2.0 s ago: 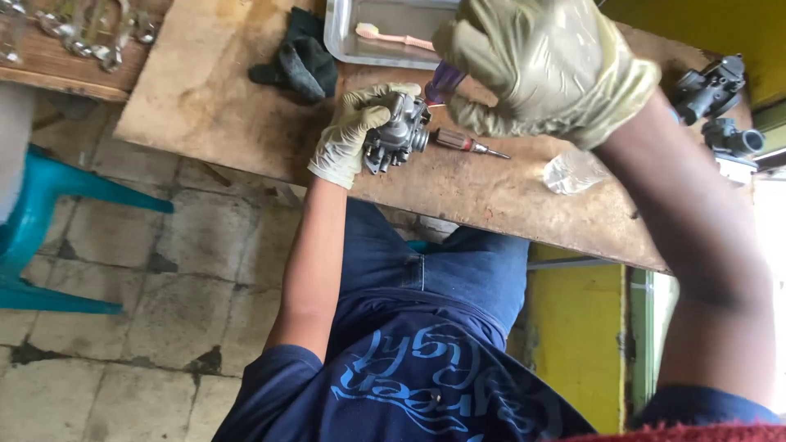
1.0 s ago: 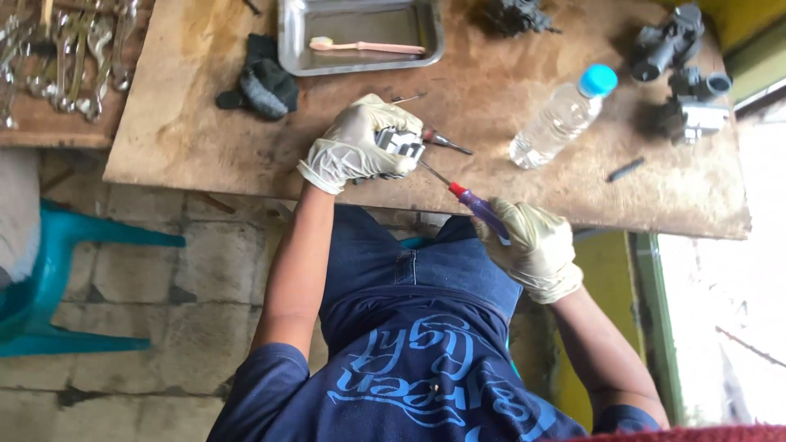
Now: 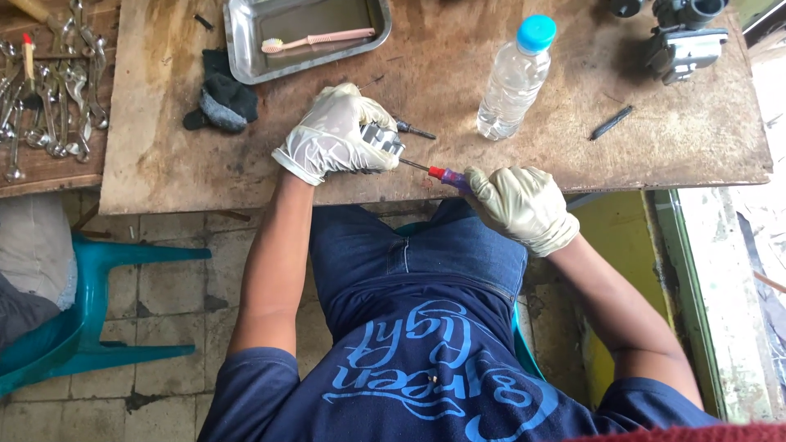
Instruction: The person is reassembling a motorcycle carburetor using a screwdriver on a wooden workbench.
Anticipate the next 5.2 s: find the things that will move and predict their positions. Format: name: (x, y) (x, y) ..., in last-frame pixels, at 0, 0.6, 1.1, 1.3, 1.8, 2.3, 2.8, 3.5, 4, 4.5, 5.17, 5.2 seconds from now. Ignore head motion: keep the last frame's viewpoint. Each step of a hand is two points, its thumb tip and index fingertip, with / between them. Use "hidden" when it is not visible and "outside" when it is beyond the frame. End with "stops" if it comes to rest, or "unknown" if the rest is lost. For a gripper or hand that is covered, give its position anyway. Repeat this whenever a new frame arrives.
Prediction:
silver metal carburetor: (379, 142) (387, 146) (389, 144) (390, 143) (397, 146) (384, 142) (368, 149) (344, 161) (313, 156) (310, 153) stops
purple screwdriver with red collar: (447, 177) (447, 191) (444, 191) (448, 187) (450, 188) (441, 184) (437, 191) (448, 175) (427, 118) (422, 114) (400, 114) (400, 113)
left hand: (388, 170)/(388, 135) (397, 181)/(396, 140) (399, 173)/(400, 142) (399, 164)/(399, 142) (401, 171)/(401, 146) (395, 162)/(394, 143) (380, 184)/(387, 142) (362, 201)/(365, 133) (328, 191)/(300, 139) (328, 191)/(300, 130) stops
right hand: (480, 181)/(476, 171) (457, 206)/(467, 190) (455, 205)/(463, 188) (457, 202)/(457, 190) (456, 202)/(453, 185) (454, 194)/(449, 172) (445, 207)/(444, 182) (459, 194)/(460, 171) (438, 136)/(442, 114) (434, 134)/(442, 130) (390, 131)/(396, 116) (389, 132)/(394, 117)

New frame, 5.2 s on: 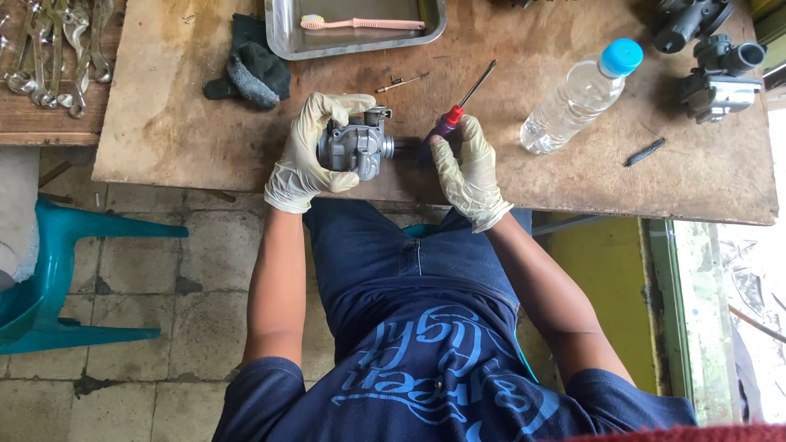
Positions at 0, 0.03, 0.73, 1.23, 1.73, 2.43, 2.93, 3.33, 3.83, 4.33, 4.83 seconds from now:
silver metal carburetor: (357, 145) (357, 144) (360, 143) (363, 144) (370, 148) (370, 149) (369, 151) (366, 150) (371, 150) (394, 158) (401, 154)
purple screwdriver with red collar: (451, 120) (451, 119) (443, 73) (448, 70) (421, 89) (407, 68) (403, 78) (415, 68) (421, 139) (420, 146) (435, 142)
left hand: (374, 186)/(356, 119) (373, 186)/(355, 120) (321, 231)/(307, 177) (364, 173)/(351, 99) (376, 169)/(371, 88) (387, 168)/(382, 101) (387, 169)/(379, 102) (385, 169)/(377, 99) (397, 189)/(375, 102) (421, 187)/(402, 106) (423, 186)/(407, 108)
right hand: (437, 135)/(445, 122) (436, 136)/(443, 122) (416, 72)/(430, 60) (424, 66)/(437, 63) (393, 101)/(403, 91) (406, 66)/(417, 80) (407, 79)/(410, 89) (415, 72)/(417, 82) (400, 140)/(405, 139) (407, 141)/(402, 140) (412, 133)/(415, 138)

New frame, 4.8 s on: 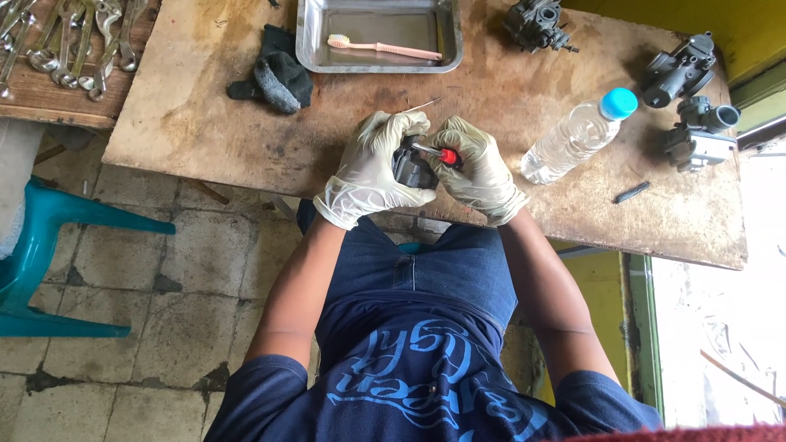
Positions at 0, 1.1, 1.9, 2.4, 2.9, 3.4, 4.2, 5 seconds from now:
purple screwdriver with red collar: (447, 156) (440, 152) (451, 164) (486, 206) (468, 224) (467, 226) (475, 198) (463, 209)
left hand: (430, 197)/(424, 122) (434, 197)/(428, 122) (434, 202)/(429, 131) (434, 190)/(428, 144) (427, 150)/(425, 138) (423, 136)/(420, 136) (423, 135)/(419, 133) (416, 121)/(422, 136)
right hand: (426, 146)/(428, 151) (428, 144)/(431, 152) (425, 162)/(424, 153) (484, 226)/(474, 204) (478, 244)/(462, 210) (471, 240)/(472, 221) (479, 204)/(505, 191) (485, 230)/(490, 216)

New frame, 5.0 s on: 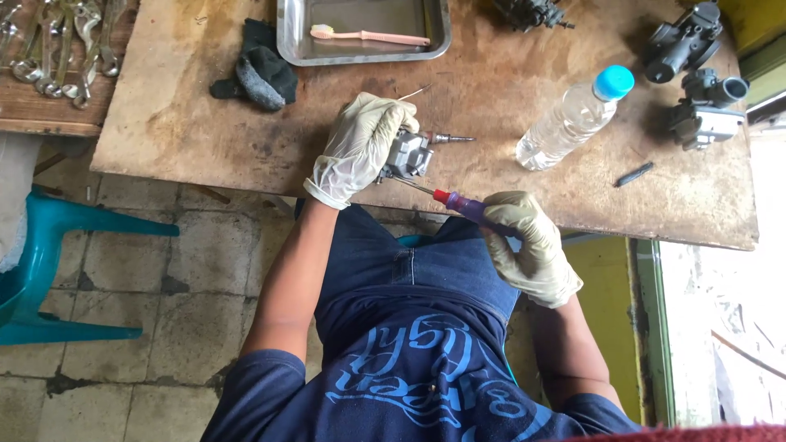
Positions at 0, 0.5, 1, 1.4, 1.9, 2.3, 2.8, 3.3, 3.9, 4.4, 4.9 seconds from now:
purple screwdriver with red collar: (456, 201) (456, 204) (461, 207) (456, 202) (442, 197) (446, 198) (443, 194) (436, 193) stops
right hand: (479, 222)/(484, 207) (486, 225)/(482, 217) (479, 224)/(480, 200) (466, 221)/(457, 196) (467, 214)/(444, 192) (455, 202)/(442, 199) (458, 203)/(454, 176) (454, 200)/(461, 193) (439, 194)/(472, 172) (446, 194)/(466, 199) (438, 193)/(460, 204)

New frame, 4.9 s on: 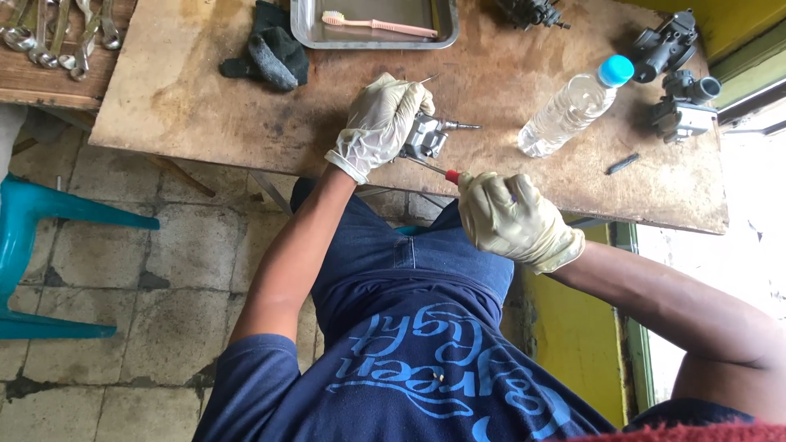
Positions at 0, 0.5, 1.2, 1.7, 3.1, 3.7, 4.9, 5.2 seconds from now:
silver metal carburetor: (422, 136) (424, 137) (422, 138) (424, 133) (401, 111) stops
purple screwdriver with red collar: (453, 177) (455, 177) (463, 181) (470, 177) (474, 88) (475, 91) (480, 88) (476, 85)
left hand: (417, 85)/(425, 118) (417, 86)/(427, 116) (417, 87)/(426, 116) (424, 84)/(422, 110) (385, 58)/(407, 85) stops
right hand: (457, 173)/(477, 185) (476, 184)/(467, 172) (486, 187)/(483, 187) (479, 188)/(484, 172) (548, 45)/(542, 38) (526, 68)/(552, 62) (516, 71)/(553, 58) (508, 72)/(552, 50)

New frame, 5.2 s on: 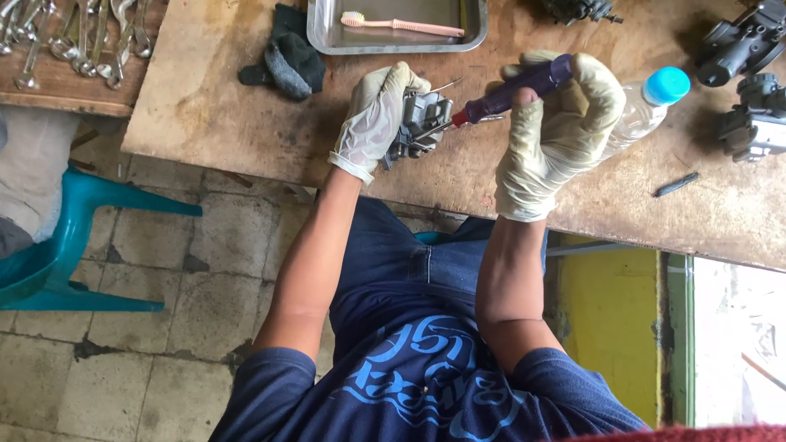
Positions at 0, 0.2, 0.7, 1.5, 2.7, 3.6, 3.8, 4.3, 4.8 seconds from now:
silver metal carburetor: (420, 123) (419, 124) (419, 121) (419, 125) (427, 127) (429, 132) (430, 132) stops
purple screwdriver with red collar: (485, 106) (484, 112) (484, 121) (483, 127) (494, 113) (499, 119) (497, 119) (495, 111) (500, 113)
left hand: (401, 63)/(424, 94) (401, 65)/(423, 91) (399, 62)/(423, 88) (400, 74)/(426, 106) (393, 78)/(419, 97) (398, 89)/(426, 98) (399, 90)/(426, 97) (398, 90)/(427, 96) (404, 92)/(421, 110)
right hand: (524, 91)/(577, 67) (514, 98)/(576, 85) (516, 115)/(574, 104) (542, 122)/(575, 112) (565, 129)/(583, 116) (575, 131)/(594, 123) (571, 130)/(591, 124) (571, 117)/(583, 90) (579, 122)/(599, 92)

